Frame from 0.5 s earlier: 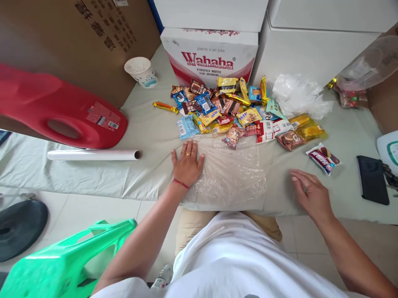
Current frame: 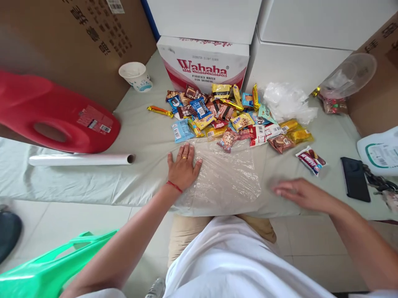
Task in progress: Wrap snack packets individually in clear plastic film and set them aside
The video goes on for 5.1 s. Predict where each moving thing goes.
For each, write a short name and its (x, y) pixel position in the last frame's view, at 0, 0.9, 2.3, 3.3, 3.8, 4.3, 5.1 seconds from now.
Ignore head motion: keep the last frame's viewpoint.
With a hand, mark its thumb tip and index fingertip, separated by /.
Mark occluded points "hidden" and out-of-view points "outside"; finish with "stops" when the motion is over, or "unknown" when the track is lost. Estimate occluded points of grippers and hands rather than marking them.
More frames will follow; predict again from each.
yellow snack packet with dark stripe: (242, 122) (258, 108) (202, 110) (212, 170) (210, 169) (212, 167) (224, 164)
yellow snack packet: (204, 121) (204, 121) (202, 120) (215, 178) (209, 173) (210, 172) hidden
right hand: (277, 193)/(269, 191) (265, 95)/(253, 106) (201, 118)/(202, 116) (223, 179)/(212, 176) (211, 163)/(209, 160) (217, 172)/(213, 155) (223, 173)/(217, 154)

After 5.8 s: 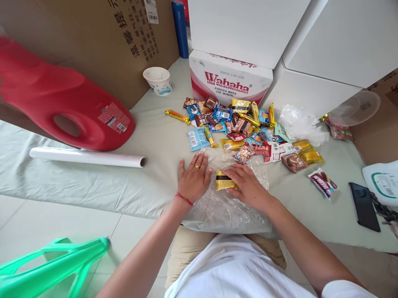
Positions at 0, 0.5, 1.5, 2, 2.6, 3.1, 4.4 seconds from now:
clear plastic film sheet: (229, 199) (231, 193) (229, 175) (226, 172) (228, 171) (235, 176) (238, 178)
left hand: (211, 168)/(210, 155) (206, 167)/(207, 155) (195, 205)/(199, 200) (196, 168)/(194, 171) (179, 171)/(179, 164) (211, 185)/(214, 174) (221, 179)/(223, 172)
right hand: (228, 190)/(222, 173) (246, 231)/(242, 216) (251, 192)/(247, 192) (247, 166)/(246, 168) (227, 192)/(220, 178) (229, 189)/(219, 176) (244, 158)/(243, 145)

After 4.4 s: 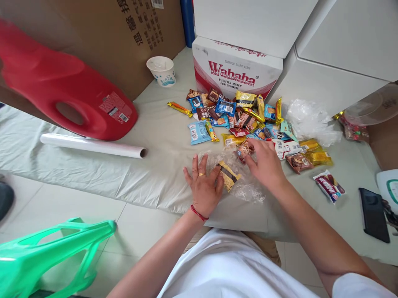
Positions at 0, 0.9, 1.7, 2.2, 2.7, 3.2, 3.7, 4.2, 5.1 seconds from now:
clear plastic film sheet: (236, 175) (236, 171) (234, 174) (228, 173) (226, 174) (226, 176) (226, 176) (239, 175) (234, 173)
left hand: (219, 175)/(221, 169) (221, 177)/(222, 165) (221, 176)/(221, 168) (198, 166)/(200, 161) (207, 160)/(205, 159) (196, 139)/(204, 141) (207, 173)/(199, 173) (230, 175)/(233, 170) (215, 169)/(210, 165)
right hand: (244, 155)/(243, 142) (237, 133)/(233, 132) (236, 159)/(236, 162) (223, 179)/(212, 172) (226, 180)/(212, 176) (225, 182)/(212, 181) (224, 186)/(212, 182) (228, 201)/(220, 188) (232, 181)/(223, 179)

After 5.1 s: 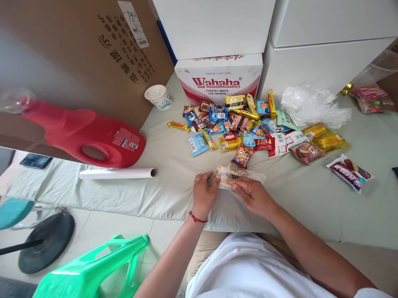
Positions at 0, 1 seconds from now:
clear plastic film sheet: (235, 176) (249, 179)
yellow snack packet with dark stripe: (228, 176) (248, 179)
left hand: (216, 175)/(212, 172) (247, 186)/(251, 179)
right hand: (232, 185)/(225, 184) (257, 183)/(252, 182)

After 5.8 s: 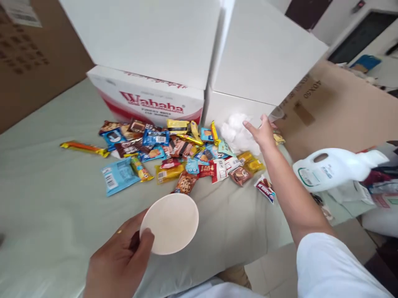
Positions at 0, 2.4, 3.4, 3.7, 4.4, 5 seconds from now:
white paper cup: (169, 223) hidden (281, 123) stops
second clear plastic film sheet: hidden (252, 160) (201, 223) (199, 224) (183, 226) (180, 224)
right hand: (248, 123)/(263, 117) (254, 163)/(258, 166) (221, 204)/(220, 202) (221, 208)/(224, 210) (198, 216)/(198, 216) (185, 233)/(190, 216)

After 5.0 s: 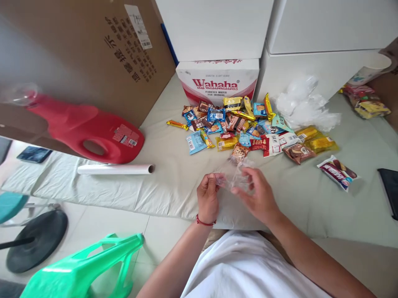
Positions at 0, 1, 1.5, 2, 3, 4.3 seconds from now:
second clear plastic film sheet: (233, 179) (235, 193) (232, 188) (233, 181) (228, 182) (229, 184)
left hand: (213, 174)/(219, 177) (204, 176)/(206, 179) (213, 181)/(197, 168) (209, 169)/(206, 169) (211, 168)/(212, 173) (210, 167)/(212, 172)
right hand: (237, 186)/(240, 174) (237, 169)/(234, 161) (216, 168)/(213, 170) (219, 165)/(217, 163) (221, 166)/(218, 165) (217, 165)/(215, 165)

